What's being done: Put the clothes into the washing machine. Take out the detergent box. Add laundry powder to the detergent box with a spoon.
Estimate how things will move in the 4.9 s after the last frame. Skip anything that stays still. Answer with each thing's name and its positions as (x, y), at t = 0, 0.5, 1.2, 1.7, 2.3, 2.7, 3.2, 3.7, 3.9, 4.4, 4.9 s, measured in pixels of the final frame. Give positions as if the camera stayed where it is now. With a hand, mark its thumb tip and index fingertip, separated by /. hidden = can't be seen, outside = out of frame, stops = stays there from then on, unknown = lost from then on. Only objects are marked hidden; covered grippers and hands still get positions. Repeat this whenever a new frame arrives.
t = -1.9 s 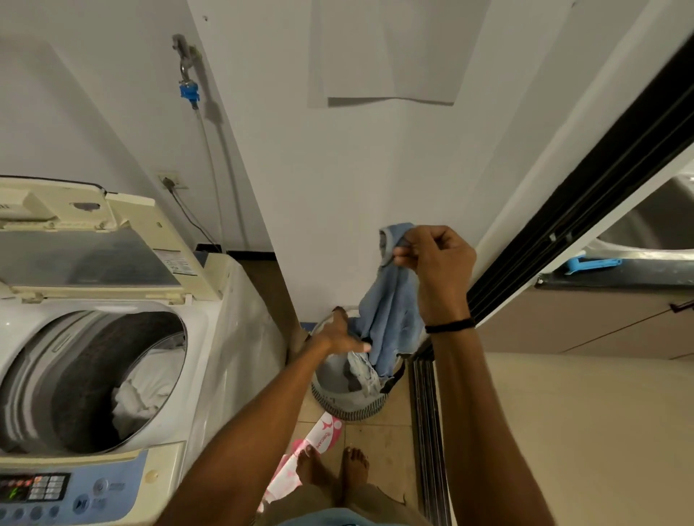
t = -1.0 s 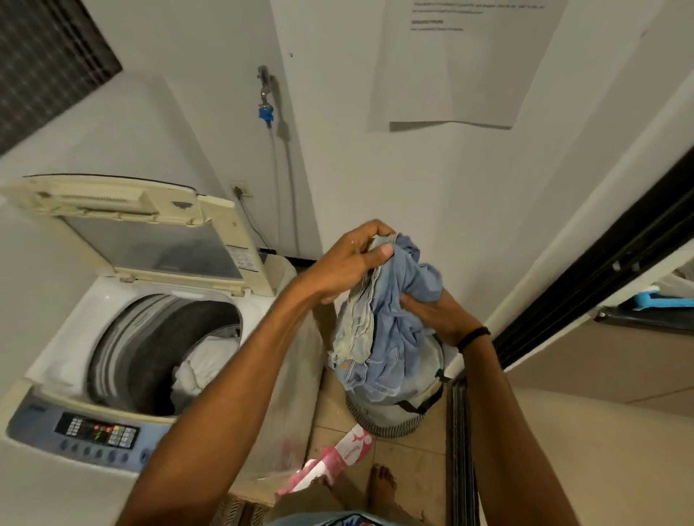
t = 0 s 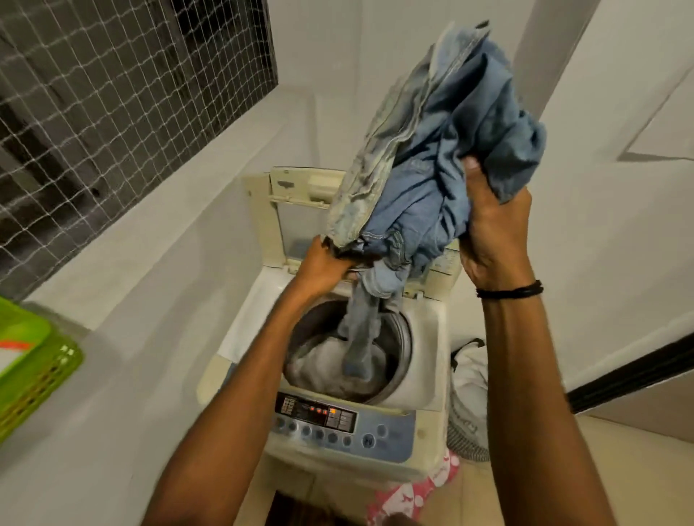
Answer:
blue denim clothes: (423, 168) (342, 259) (334, 332) (331, 350) stops
left hand: (368, 260)/(357, 236) (314, 313)/(308, 293) (302, 339)/(295, 316) (332, 286)/(337, 295) (338, 282)/(342, 287) (338, 279)/(347, 292) (337, 303)/(338, 305) (334, 302)/(333, 310) (319, 303)/(313, 306) (190, 303)/(180, 295) outside
right hand: (457, 167)/(467, 150) (369, 247)/(377, 229) (354, 332)/(362, 342) (359, 290)/(352, 299) (360, 287)/(353, 293) (358, 289)/(352, 296) (354, 310)/(353, 310) (352, 308)/(343, 314) (338, 315)/(331, 317) (237, 297)/(231, 297) (17, 288)/(9, 293)

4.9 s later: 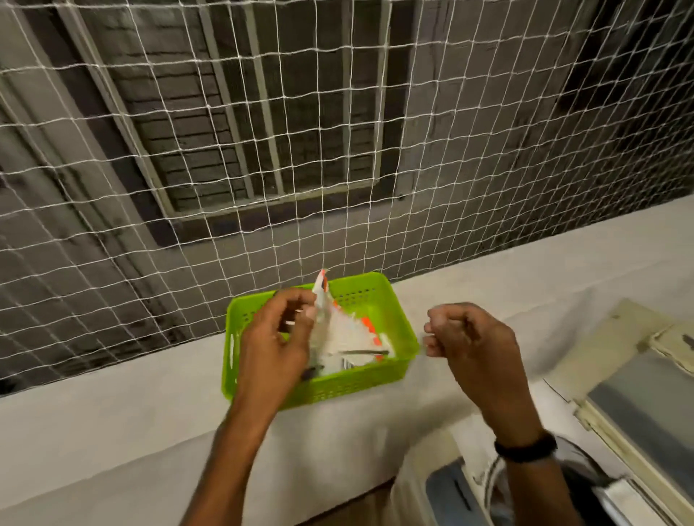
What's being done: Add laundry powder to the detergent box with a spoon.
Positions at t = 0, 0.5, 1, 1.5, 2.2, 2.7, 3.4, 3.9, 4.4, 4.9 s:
metal spoon: (356, 352) (346, 353) (342, 329) (338, 322) (358, 316) (363, 319) (455, 363) (692, 513) outside outside
left hand: (310, 312)/(313, 303) (308, 330)/(312, 312) (302, 326)/(293, 315) (297, 318)/(296, 332) (302, 322)/(301, 322) (306, 328)/(307, 318) (367, 351)/(376, 328) (589, 471)/(605, 459) (617, 491)/(610, 501) (620, 479)/(614, 504)
right hand: (441, 321)/(433, 321) (364, 341)/(366, 336) (364, 316)/(358, 316) (355, 313)/(344, 317) (395, 312)/(376, 311) (401, 324)/(386, 320) (508, 390)/(487, 377) outside outside outside

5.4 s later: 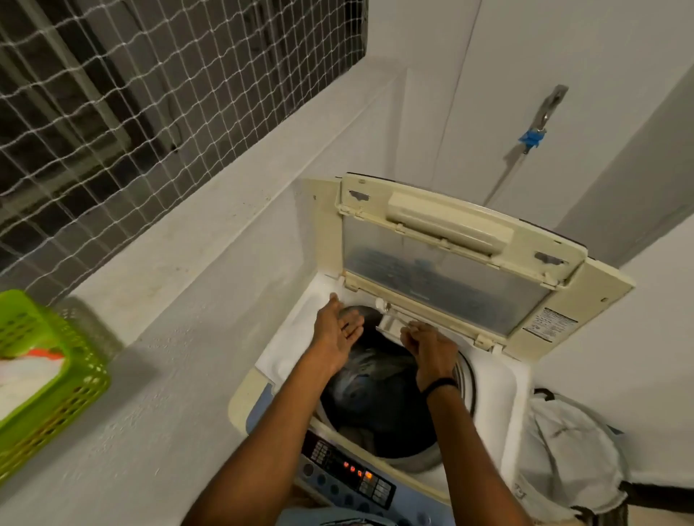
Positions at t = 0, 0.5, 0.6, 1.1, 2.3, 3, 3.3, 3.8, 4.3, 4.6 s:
metal spoon: (399, 329) (207, 285) (131, 285) outside outside (47, 339) (151, 305) (381, 310) (419, 338) (415, 338)
left hand: (337, 293)/(351, 302) (85, 274)/(98, 256) outside outside outside outside (34, 269)/(37, 262) (318, 293)/(326, 295) (369, 316)/(376, 335) (376, 317)/(384, 335)
right hand: (409, 332)/(407, 327) (237, 297)/(230, 289) (179, 295)/(169, 287) outside/(9, 342) (22, 342)/outside (116, 315)/(93, 322) (214, 297)/(199, 298) (412, 326)/(399, 319) (433, 359)/(426, 342) (428, 356)/(422, 342)

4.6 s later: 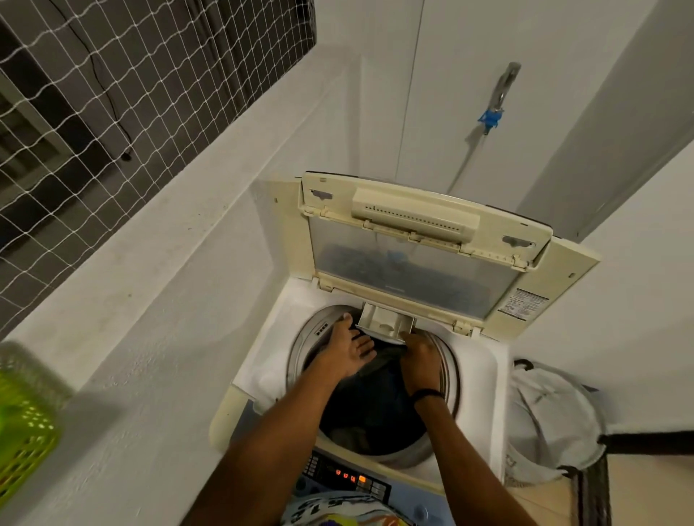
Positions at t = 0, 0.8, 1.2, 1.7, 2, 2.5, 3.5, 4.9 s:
metal spoon: (395, 333) (382, 333) (265, 314) outside outside outside outside (320, 298)
left hand: (353, 317)/(364, 333) (327, 303)/(343, 315) (183, 296)/(199, 290) outside outside outside outside (244, 289)/(248, 286)
right hand: (409, 350)/(402, 336) (396, 338)/(392, 333) (297, 317)/(288, 314) (20, 381)/outside outside outside outside (363, 312)/(347, 305)

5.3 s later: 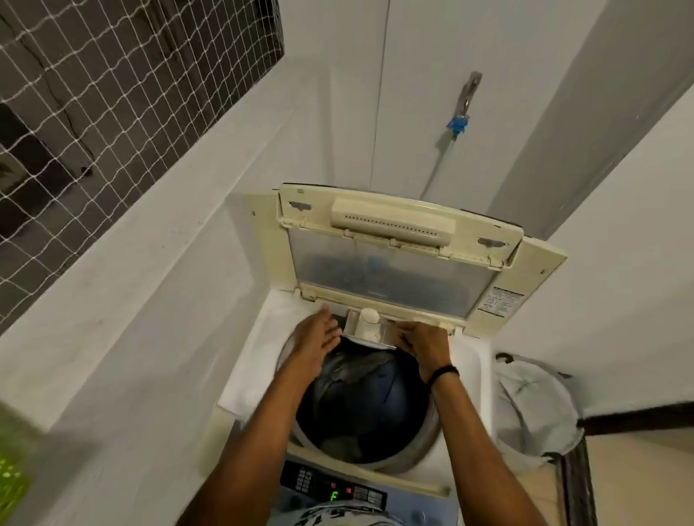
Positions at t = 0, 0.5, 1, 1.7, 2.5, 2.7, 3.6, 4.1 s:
metal spoon: (384, 320) (387, 336) (370, 334) (185, 335) outside outside outside outside
left hand: (331, 310)/(337, 319) (337, 322)/(346, 336) (312, 313)/(326, 322) (34, 357)/(58, 345) outside outside outside outside
right hand: (400, 335)/(395, 331) (399, 353)/(395, 338) (381, 347)/(380, 340) (227, 331)/(216, 329) outside outside outside outside

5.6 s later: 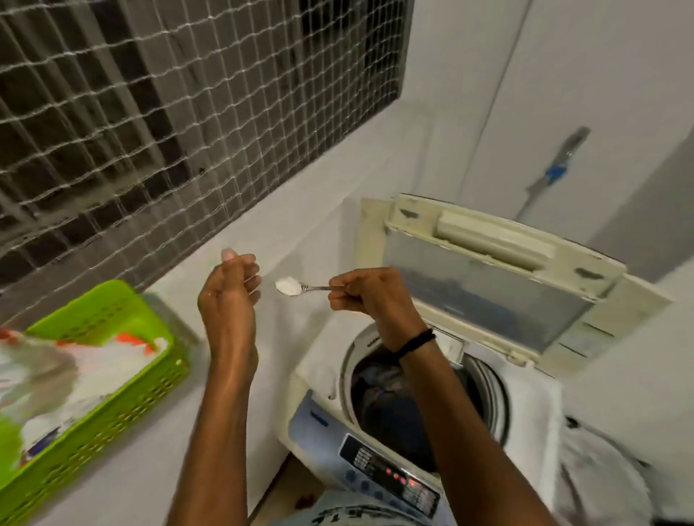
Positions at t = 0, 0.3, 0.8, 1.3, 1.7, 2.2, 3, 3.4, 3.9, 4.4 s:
metal spoon: (310, 289) (400, 303) (458, 340) (456, 340) (444, 336) (387, 294) (127, 320) (94, 355) (78, 379) (78, 354)
left hand: (235, 252)/(264, 260) (337, 267)/(356, 281) (401, 309)/(411, 334) (406, 317)/(414, 341) (396, 304)/(406, 323) (313, 246)/(332, 255) outside outside outside outside
right hand: (358, 292)/(341, 288) (431, 316)/(417, 309) (468, 354)/(465, 348) (464, 354)/(460, 339) (459, 352)/(455, 344) (411, 308)/(400, 301) (179, 300)/(154, 307) (101, 338)/(114, 325) (90, 352)/(103, 362) (118, 323)/(106, 340)

